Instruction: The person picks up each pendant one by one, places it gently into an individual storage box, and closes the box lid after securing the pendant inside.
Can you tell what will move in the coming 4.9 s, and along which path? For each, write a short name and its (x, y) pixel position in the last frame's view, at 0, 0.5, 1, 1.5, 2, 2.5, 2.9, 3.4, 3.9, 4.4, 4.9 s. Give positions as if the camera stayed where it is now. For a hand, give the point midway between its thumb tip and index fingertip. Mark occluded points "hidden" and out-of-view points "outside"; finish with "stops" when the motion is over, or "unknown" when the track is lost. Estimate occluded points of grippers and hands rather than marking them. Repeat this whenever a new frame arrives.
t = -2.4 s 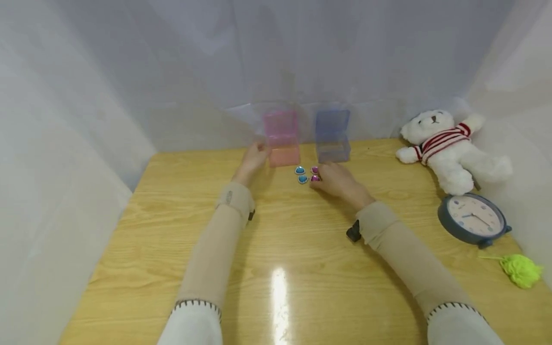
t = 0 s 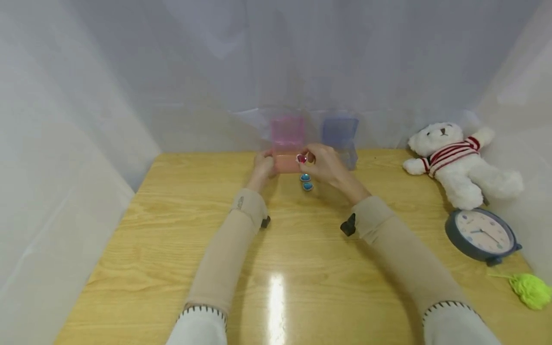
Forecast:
pink gem pendant: (302, 158) (294, 153) (287, 153) (287, 156) stops
right hand: (293, 161) (285, 154) (278, 155) (275, 155) (285, 142) (305, 150) (312, 168) (313, 178) stops

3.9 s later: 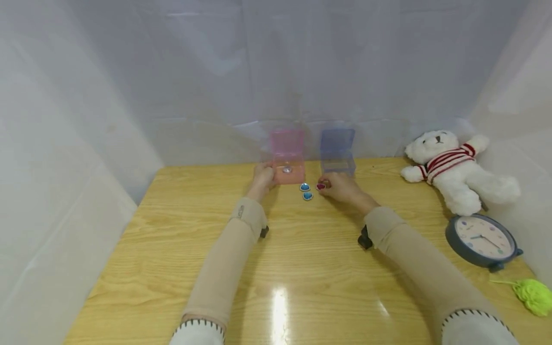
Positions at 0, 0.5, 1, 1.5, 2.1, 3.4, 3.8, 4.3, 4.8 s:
pink gem pendant: (321, 186) (322, 187) (322, 189) (315, 175) (300, 163) (285, 165) (281, 177) stops
right hand: (310, 187) (313, 190) (310, 190) (306, 178) (291, 166) (276, 166) (279, 161) (287, 154) (320, 148)

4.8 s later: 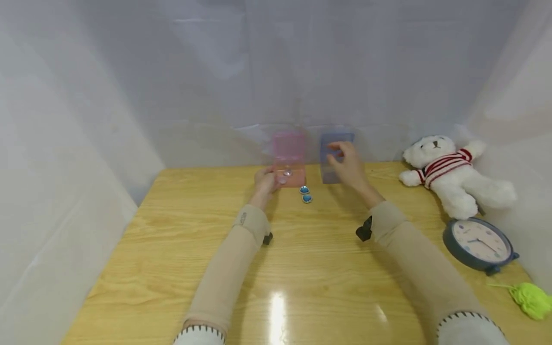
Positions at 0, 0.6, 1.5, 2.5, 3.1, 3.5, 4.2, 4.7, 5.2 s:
blue gem pendant: (307, 198) (307, 198) (307, 197) (307, 199) (308, 194) (313, 182) (320, 172) (324, 167) (325, 169)
left hand: (270, 171) (268, 159) (304, 195) (303, 198) (305, 192) (309, 183) (315, 173) (320, 170) (320, 170)
right hand: (320, 152) (341, 156) (337, 164) (336, 168) (337, 168) (337, 168) stops

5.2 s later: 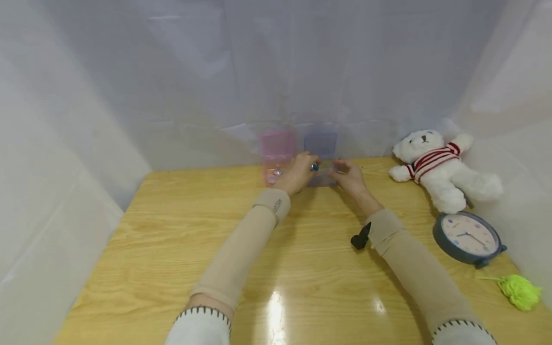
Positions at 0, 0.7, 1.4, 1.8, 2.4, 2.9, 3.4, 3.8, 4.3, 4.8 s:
blue gem pendant: (315, 167) (316, 179) stops
blue gem pendant: hidden (295, 189) (295, 189) (295, 187) (296, 190) (297, 192) (298, 194) (298, 194) (299, 186) (309, 172)
left hand: (310, 168) (303, 162) (289, 175) (287, 187) (284, 188) (288, 193) (290, 194) (289, 195) (293, 187) (303, 173)

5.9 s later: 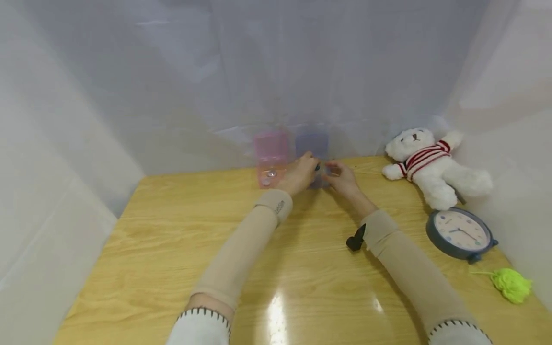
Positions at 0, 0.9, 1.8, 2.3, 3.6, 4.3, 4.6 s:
left hand: (308, 170) (303, 170) (291, 145) (294, 152) (300, 166) (276, 143) (252, 144)
right hand: (316, 169) (315, 170) (321, 141) (320, 151) (320, 163) (320, 144) (297, 139)

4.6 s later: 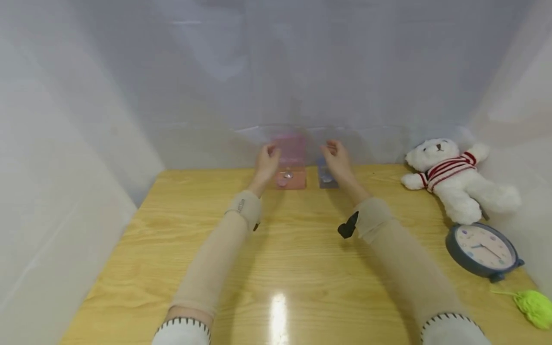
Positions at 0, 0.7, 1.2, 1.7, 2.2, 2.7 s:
left hand: (271, 148) (268, 147) (267, 152) (272, 161) (270, 166) (274, 171)

